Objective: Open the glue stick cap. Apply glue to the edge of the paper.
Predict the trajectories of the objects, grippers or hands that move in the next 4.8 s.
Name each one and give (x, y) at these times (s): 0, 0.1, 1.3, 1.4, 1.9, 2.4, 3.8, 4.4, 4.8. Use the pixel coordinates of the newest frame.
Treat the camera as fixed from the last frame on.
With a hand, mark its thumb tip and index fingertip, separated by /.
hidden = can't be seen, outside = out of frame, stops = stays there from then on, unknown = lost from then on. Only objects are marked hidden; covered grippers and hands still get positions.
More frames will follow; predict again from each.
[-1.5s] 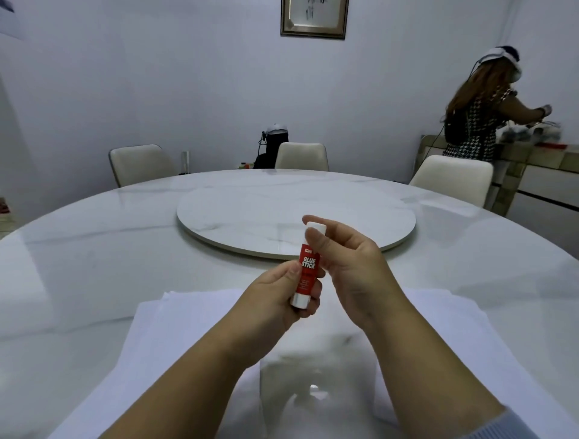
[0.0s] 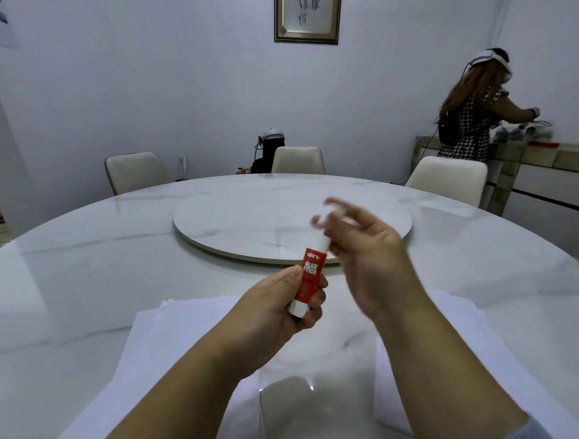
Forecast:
red glue stick: (310, 276) (313, 285) (263, 264) (263, 259) (275, 254) (275, 255) (274, 250) (273, 257) (273, 257)
small white glue cap: (329, 215) (395, 188) hidden hidden (317, 272) stops
left hand: (307, 266)/(330, 288) (304, 274)/(331, 291) (266, 253)/(269, 257) (267, 252)/(270, 255) (272, 249)/(278, 243) (279, 254)/(278, 245) (273, 250)/(276, 238) (278, 256)/(275, 247) (277, 254)/(276, 247)
right hand: (331, 209)/(329, 199) (387, 184)/(391, 177) (262, 281)/(285, 276) (268, 276)/(283, 293) (271, 278)/(272, 281) (286, 268)/(282, 287) (286, 269)/(275, 298) (295, 262)/(274, 301) (299, 264)/(277, 307)

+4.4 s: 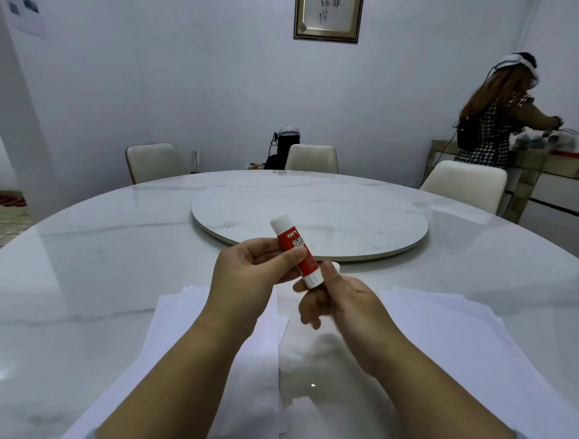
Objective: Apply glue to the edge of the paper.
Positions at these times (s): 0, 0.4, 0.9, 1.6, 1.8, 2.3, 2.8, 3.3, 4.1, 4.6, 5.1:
red glue stick: (298, 251) (297, 250) (296, 249) (370, 238) (369, 238) (380, 263) (342, 288) (377, 406) (392, 293) (346, 300) (399, 324)
white paper sheet: (208, 358) (208, 358) (208, 358) (218, 370) (224, 369) (305, 378) (296, 378) (296, 378) (254, 361) (250, 356) (248, 356)
white paper sheet: hidden hidden hidden outside outside outside outside outside (285, 301) (282, 298) (288, 304)
left hand: (304, 250)/(301, 240) (303, 247)/(302, 241) (302, 249)/(299, 242) (254, 326)/(235, 281) (256, 324)/(247, 288) (321, 330)/(318, 294) (313, 326)/(312, 294) (317, 329)/(312, 295) (335, 357)/(321, 306) (324, 352)/(319, 308) (317, 372)/(329, 324)
right hand: (319, 257)/(297, 293) (322, 259)/(301, 299) (322, 256)/(291, 299) (383, 241)/(375, 250) (384, 241)/(375, 250) (395, 239)/(384, 252) (337, 268)/(339, 279) (365, 359)/(365, 382) (401, 270)/(392, 286) (344, 284)/(343, 293) (404, 293)/(394, 306)

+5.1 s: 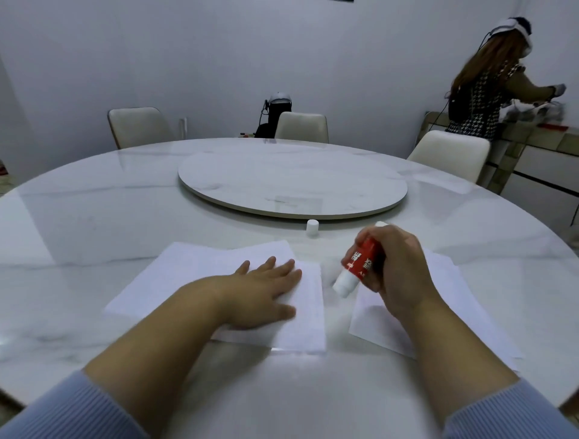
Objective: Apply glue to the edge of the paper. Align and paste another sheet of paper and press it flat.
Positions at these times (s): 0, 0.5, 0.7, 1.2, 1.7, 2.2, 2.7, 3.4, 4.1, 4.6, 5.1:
red glue stick: (360, 261) (353, 252) (315, 236) (306, 257) (359, 266) (324, 246) (324, 283) (346, 202) (326, 214) stops
white paper sheet: (231, 294) (262, 315) (260, 317) (260, 317) (256, 309) (240, 294) stops
white paper sheet: (425, 305) (425, 305) (425, 305) (425, 305) (425, 305) (425, 305) (425, 305) (425, 305) (422, 307) (428, 303) (333, 196)
white paper sheet: (267, 251) (253, 242) (251, 243) (251, 243) (301, 344) (248, 353) (234, 355) stops
white paper sheet: hidden (332, 301) (334, 303) (334, 303) (338, 310) (342, 321) (339, 316) stops
left hand: (291, 306)/(305, 269) (286, 281)/(280, 244) (284, 283)/(279, 251) (282, 281)/(279, 251) (264, 287)/(294, 265) (288, 307)/(297, 270) (290, 306)/(297, 268) (294, 312)/(306, 271) (288, 305)/(298, 266) (292, 302)/(300, 264) (223, 202)/(234, 150)
right hand: (366, 235)/(357, 246) (362, 229)/(355, 240) (319, 226)/(312, 229) (303, 242)/(303, 249) (363, 240)/(351, 251) (328, 237)/(321, 239) (324, 268)/(316, 276) (336, 212)/(341, 201) (415, 305)/(423, 274) (422, 299)/(431, 268) (351, 202)/(344, 190)

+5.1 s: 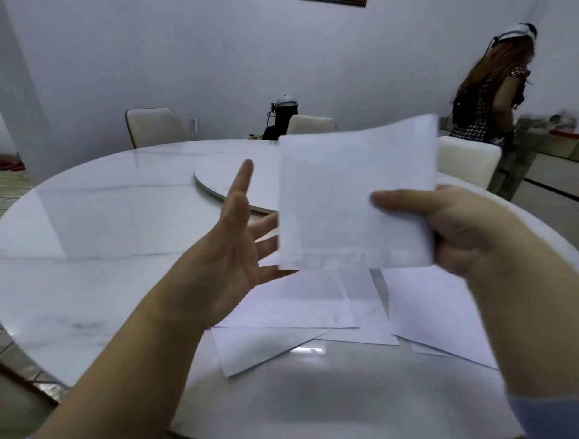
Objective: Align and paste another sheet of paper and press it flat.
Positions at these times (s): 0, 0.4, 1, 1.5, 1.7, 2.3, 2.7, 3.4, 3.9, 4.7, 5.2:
white paper sheet: (356, 199) (280, 254) (275, 280) (275, 280) (274, 280) (274, 281) (277, 292) (277, 292) (277, 292) (283, 287) (426, 127)
left hand: (264, 201)/(263, 153) (224, 263)/(233, 237) (221, 283)/(220, 271) (220, 289)/(220, 270) (219, 292)/(219, 273) (217, 297)/(222, 276) (232, 250)/(233, 235) (264, 276)/(249, 245) (267, 282)/(221, 244) (263, 274)/(220, 240) (267, 254)/(263, 235)
right hand: (373, 205)/(365, 193) (344, 264)/(358, 222) (328, 296)/(334, 283) (329, 307)/(335, 289) (329, 307)/(335, 289) (330, 306)/(335, 287) (334, 252)/(330, 228) (296, 274)/(307, 249) (293, 277)/(328, 242) (315, 277)/(311, 246) (462, 161)/(468, 138)

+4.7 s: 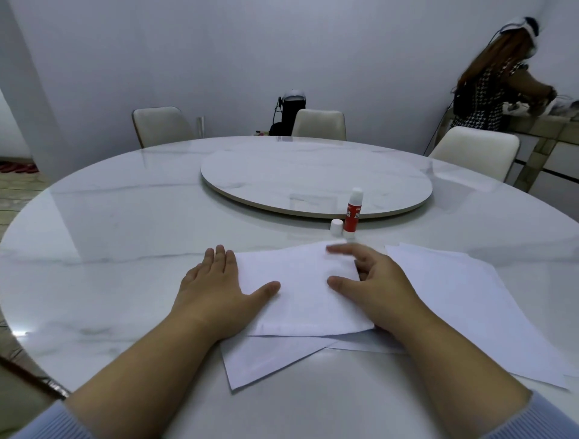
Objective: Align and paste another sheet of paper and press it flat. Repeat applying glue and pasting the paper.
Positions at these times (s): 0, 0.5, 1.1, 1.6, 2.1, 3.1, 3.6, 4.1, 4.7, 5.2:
red glue stick: (353, 214) (353, 214) (353, 214) (352, 213) (365, 212) (353, 284) (391, 222) (339, 236) (364, 309) (398, 232)
white paper sheet: (294, 290) (449, 116) (385, 206) (390, 211) stops
white paper sheet: (264, 355) (264, 355) (295, 303) (286, 299) (270, 296) (270, 296) (289, 316) (301, 321) (303, 322) (262, 283)
white paper sheet: (366, 343) (366, 343) (360, 340) (353, 345) (337, 346) (337, 346) (319, 388) (296, 408) (295, 414) (286, 326)
left hand: (272, 275)/(228, 240) (277, 255)/(272, 235) (280, 279)/(290, 255) (308, 299)/(305, 254) (328, 270)/(322, 239) (320, 276)/(320, 248) (312, 291)/(298, 253) (324, 294)/(314, 253) (316, 282)/(313, 254) (326, 286)/(321, 254)
right hand: (327, 278)/(322, 246) (485, 153)/(492, 127) (392, 221)/(393, 227) (339, 217)/(354, 211) (353, 220)/(360, 206) (345, 273)/(342, 274) (385, 219)/(386, 215) (331, 237)/(332, 234) (358, 310)/(348, 309) (393, 224)/(391, 226)

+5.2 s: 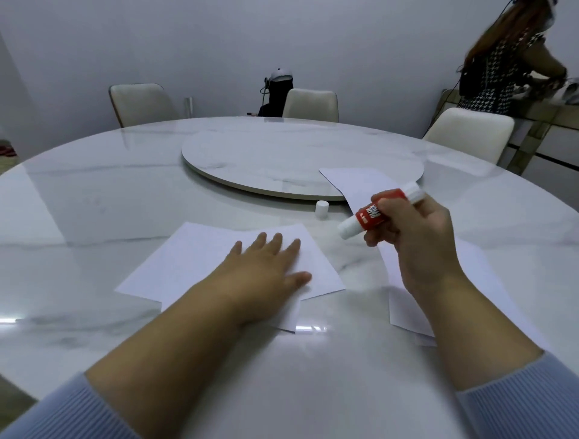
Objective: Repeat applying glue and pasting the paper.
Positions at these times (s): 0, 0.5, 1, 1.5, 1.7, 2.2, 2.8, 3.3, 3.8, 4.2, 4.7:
red glue stick: (380, 210) (330, 226) (351, 254) (339, 214) (334, 222) (317, 225) (375, 279) (346, 184) (333, 197) stops
white paper sheet: (235, 267) (246, 284) (246, 281) (283, 320) (283, 319) (283, 319) (283, 319) (258, 300) (254, 300) (276, 299) (295, 298)
white paper sheet: (258, 312) (182, 260) (185, 257) (275, 236) (276, 234) (276, 234) (276, 234) (201, 249) (200, 244) (205, 256) (302, 362)
white paper sheet: (457, 294) (457, 294) (457, 294) (457, 294) (457, 294) (457, 294) (457, 294) (457, 294) (457, 294) (463, 296) (477, 286)
left hand: (306, 270)/(303, 237) (316, 285)/(311, 243) (313, 289)/(316, 246) (315, 298)/(314, 246) (316, 309)/(314, 248) (317, 308)/(302, 242) (312, 300)/(287, 238) (296, 270)/(233, 243) (298, 271)/(232, 241) (324, 286)/(254, 247) (276, 226)/(265, 221)
right hand: (377, 203)/(374, 205) (323, 228)/(326, 227) (346, 246)/(337, 253) (331, 221)/(328, 210) (328, 225)/(325, 216) (311, 231)/(307, 221) (371, 285)/(354, 284) (344, 193)/(348, 182) (336, 198)/(359, 181) (456, 287)/(457, 250) (463, 275)/(480, 250)

